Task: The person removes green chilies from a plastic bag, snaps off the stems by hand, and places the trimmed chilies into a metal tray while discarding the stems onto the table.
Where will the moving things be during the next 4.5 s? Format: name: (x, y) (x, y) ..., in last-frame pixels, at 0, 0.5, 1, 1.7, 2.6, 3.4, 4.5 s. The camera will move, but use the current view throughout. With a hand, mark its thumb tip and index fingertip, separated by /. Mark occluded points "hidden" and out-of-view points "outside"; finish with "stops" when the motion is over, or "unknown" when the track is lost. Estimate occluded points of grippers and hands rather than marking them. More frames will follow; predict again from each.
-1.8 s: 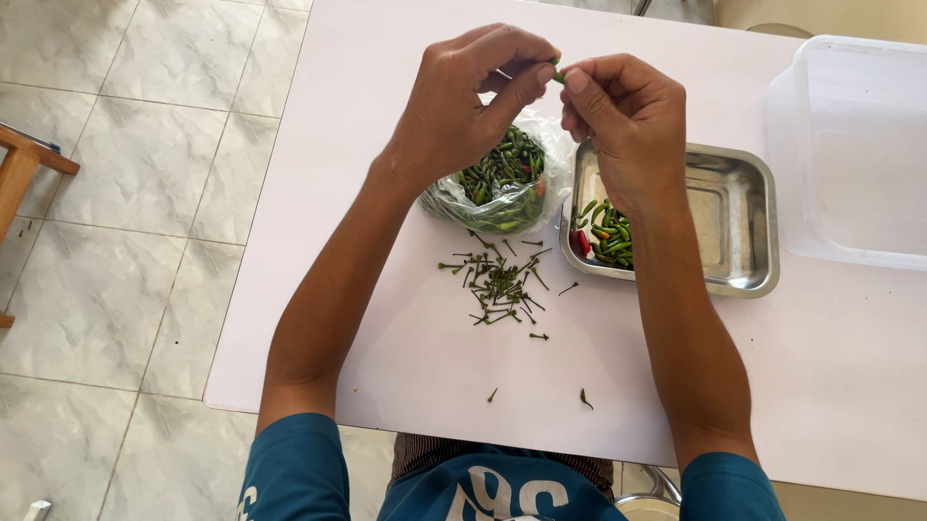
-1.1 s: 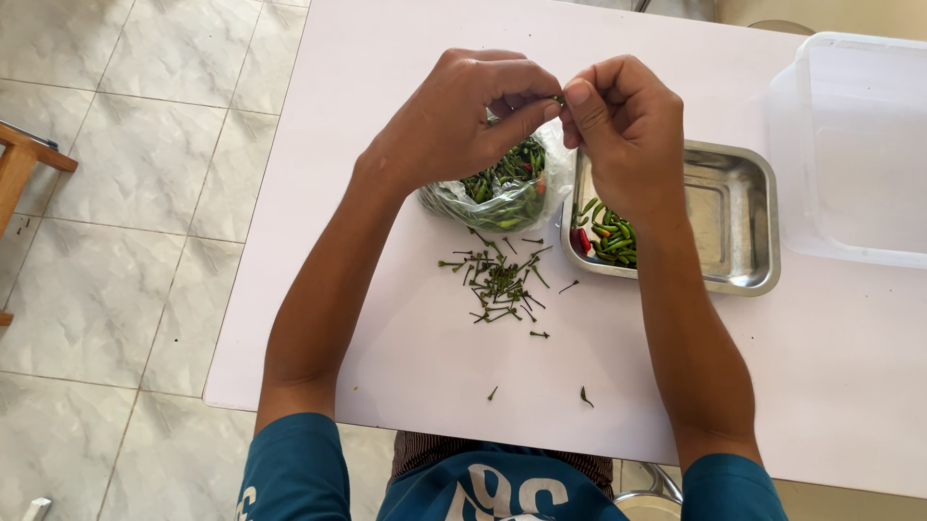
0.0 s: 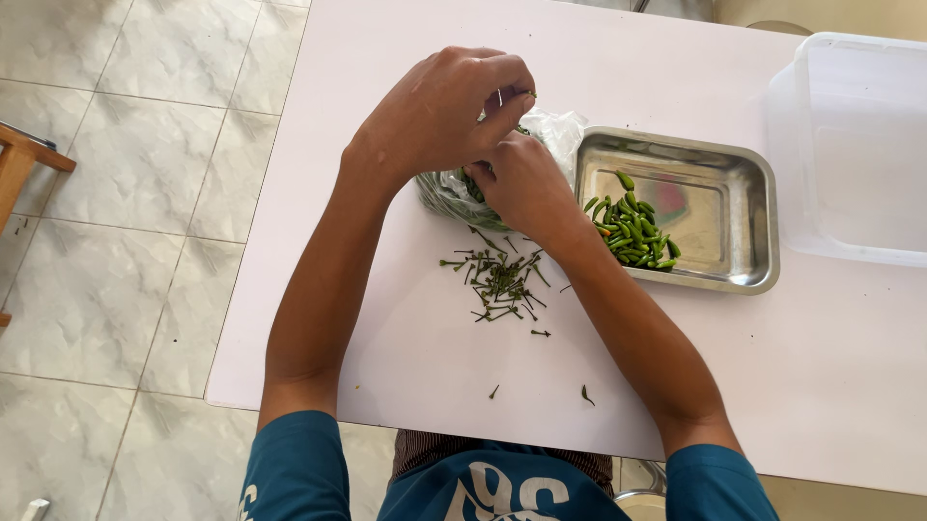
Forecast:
small green chili: hidden (539, 95) (548, 79) (552, 139) (560, 99) hidden hidden
left hand: (520, 101)/(518, 99) (530, 91)/(525, 88) (546, 82)/(532, 79) (544, 112)/(536, 126) (562, 81)/(557, 77) (577, 99)/(573, 87) (476, 136)/(474, 133)
right hand: (472, 167)/(476, 154) (551, 93)/(556, 98) (553, 93)/(555, 96) (573, 124)/(568, 125) (578, 92)/(574, 108) (598, 100)/(570, 95) (516, 143)/(513, 122)

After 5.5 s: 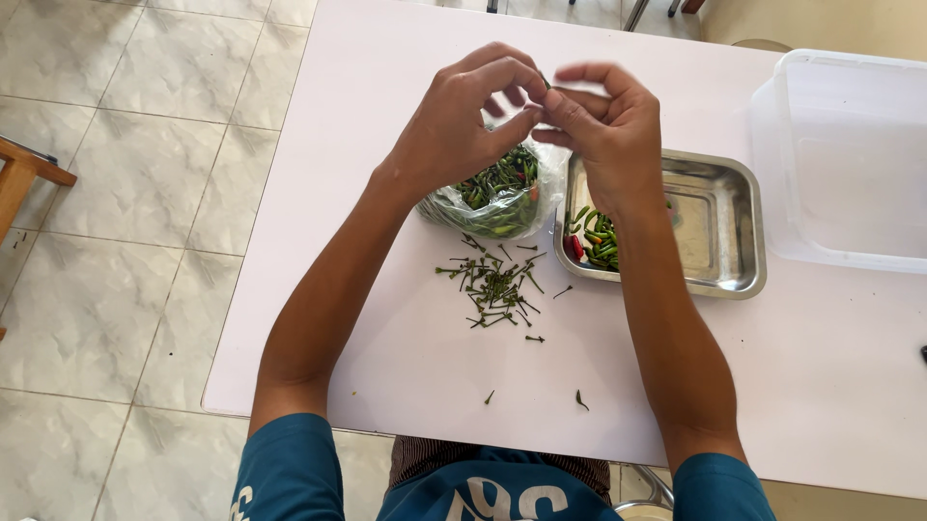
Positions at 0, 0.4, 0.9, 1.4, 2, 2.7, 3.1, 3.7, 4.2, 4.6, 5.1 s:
small green chili: (545, 81) (538, 84) (544, 90) (543, 99) (550, 121) (534, 108) (525, 102) hidden hidden hidden hidden
left hand: (535, 116)/(536, 98) (534, 90)/(540, 76) (531, 89)/(538, 77) (547, 112)/(553, 93) (540, 131)/(550, 114) (528, 114)/(526, 112) (523, 109)/(522, 96) (512, 111)/(513, 98) (531, 117)/(535, 104) (532, 108)/(532, 99) (518, 114)/(516, 106)
right hand: (555, 96)/(559, 76) (561, 99)/(560, 73) (543, 104)/(549, 95) (557, 98)/(568, 107) (569, 113)/(562, 117) (498, 215)/(519, 217) (479, 173)/(479, 154) (493, 146)/(499, 142) (549, 109)/(545, 120) (536, 181)/(540, 200) (472, 185)/(466, 169)

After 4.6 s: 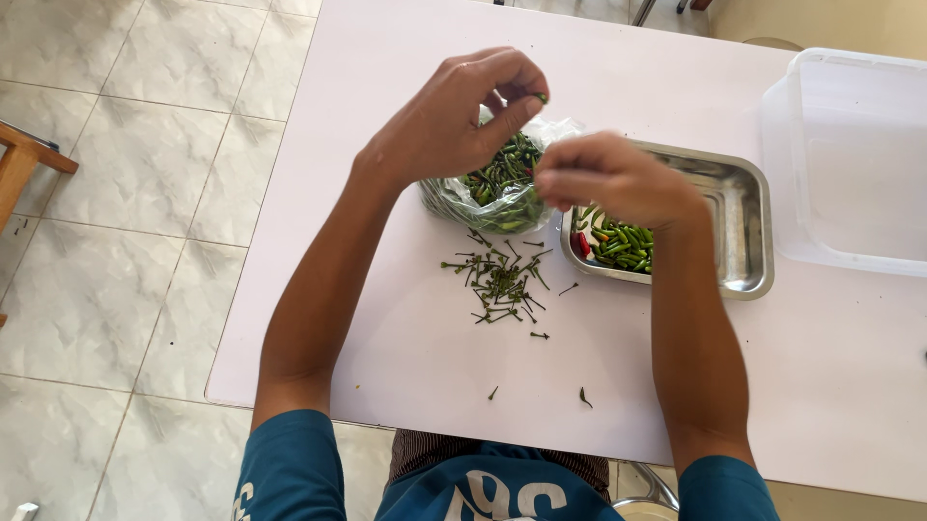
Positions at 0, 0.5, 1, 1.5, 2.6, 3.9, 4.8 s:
small green chili: (540, 97) (530, 103) (530, 91) (543, 78) (561, 89) hidden hidden
left hand: (537, 103)/(538, 94) (523, 109)/(521, 101) (526, 98)/(519, 89) (540, 83)/(535, 71) (552, 94)/(556, 79) (498, 126)/(491, 127) (532, 143)/(538, 126)
right hand: (540, 177)/(543, 197) (475, 180)/(469, 163) (524, 118)/(528, 106) (543, 98)/(549, 102) (580, 86)/(562, 78) (569, 151)/(572, 133) (540, 131)/(547, 123)

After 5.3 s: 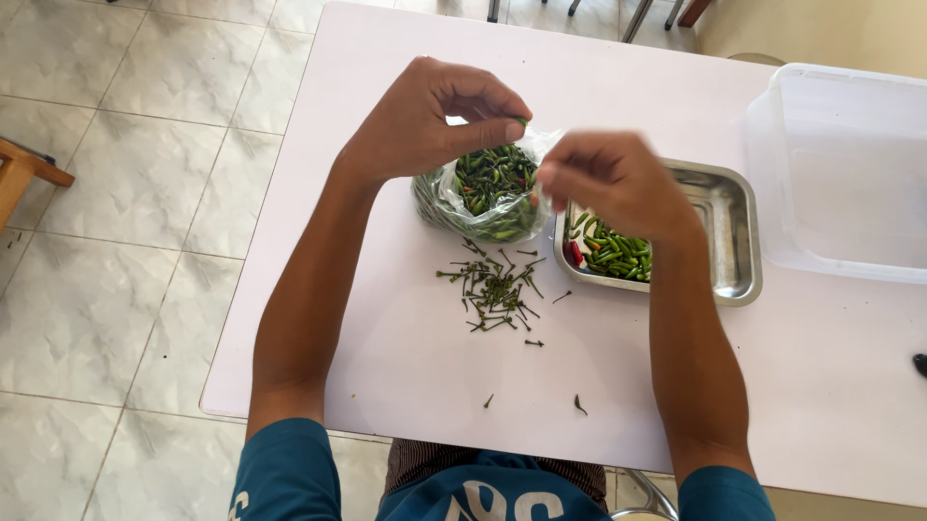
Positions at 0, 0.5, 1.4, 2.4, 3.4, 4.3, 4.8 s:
small green chili: hidden hidden (540, 112) (532, 116) (512, 113) (532, 99) hidden
left hand: (519, 131)/(524, 120) (519, 111)/(519, 101) (535, 122)/(539, 107) (528, 123)/(533, 112) (513, 114)/(508, 113) (528, 94)/(516, 102) (562, 146)/(549, 144)
right hand: (542, 171)/(542, 179) (503, 185)/(495, 170) (550, 121)/(557, 110) (557, 138)/(550, 147) (515, 141)/(519, 134) (510, 200)/(520, 209) (575, 130)/(566, 118)

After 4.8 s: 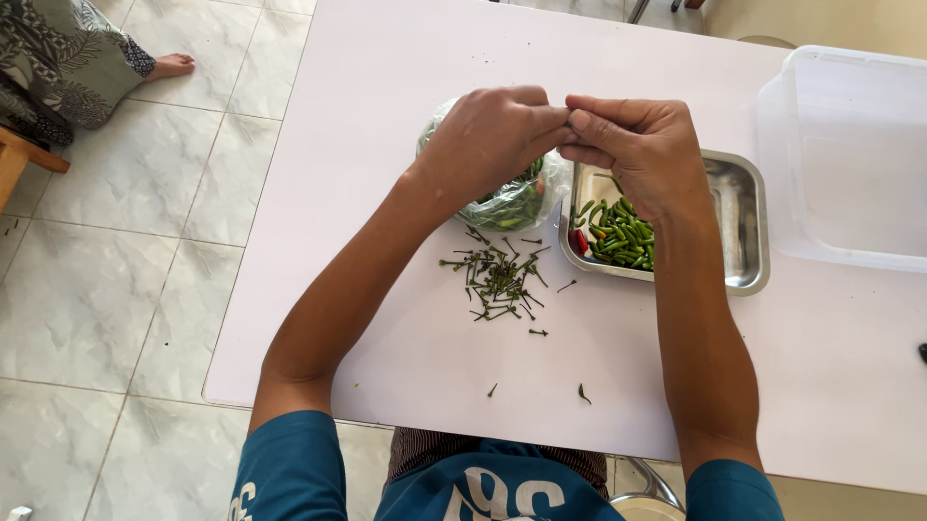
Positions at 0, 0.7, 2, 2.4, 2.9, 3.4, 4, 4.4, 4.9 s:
small green chili: hidden hidden (556, 94) (554, 112) (534, 100) (532, 83) hidden hidden hidden
left hand: (568, 132)/(554, 131) (489, 146)/(483, 157) (539, 113)/(541, 98) (543, 119)/(552, 103) (527, 104)/(529, 94) (527, 90)/(526, 75) (532, 99)/(532, 90) (542, 97)/(546, 82) (543, 111)/(544, 104)
right hand: (581, 116)/(572, 104) (577, 146)/(577, 133) (558, 108)/(547, 102) (569, 110)/(565, 112) (535, 159)/(530, 170) (499, 163)/(491, 147) (562, 102)/(570, 98) (560, 92)/(568, 92) (559, 114)/(560, 114)

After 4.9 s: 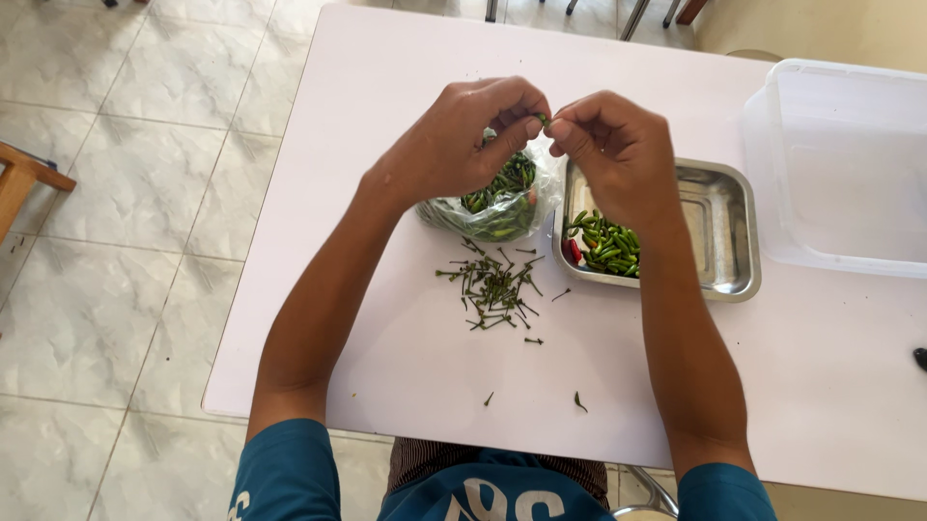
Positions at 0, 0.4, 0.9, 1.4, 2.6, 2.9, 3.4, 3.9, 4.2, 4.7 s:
small green chili: (542, 119) (519, 104) (522, 113) (537, 97) (541, 108) hidden hidden hidden hidden hidden
left hand: (537, 124)/(538, 118) (508, 107)/(511, 102) (510, 117)/(510, 112) (532, 101)/(531, 92) (534, 115)/(541, 101) (548, 133)/(548, 119) (521, 159)/(519, 145) (473, 153)/(479, 156) (488, 139)/(490, 137) (517, 131)/(519, 124)
right hand: (553, 128)/(554, 127) (513, 190)/(530, 199) (498, 187)/(498, 176) (539, 119)/(546, 103) (526, 172)/(521, 159) (556, 120)/(547, 112) (589, 197)/(586, 190) (576, 166)/(581, 158) (535, 158)/(532, 132) (534, 130)/(539, 129)

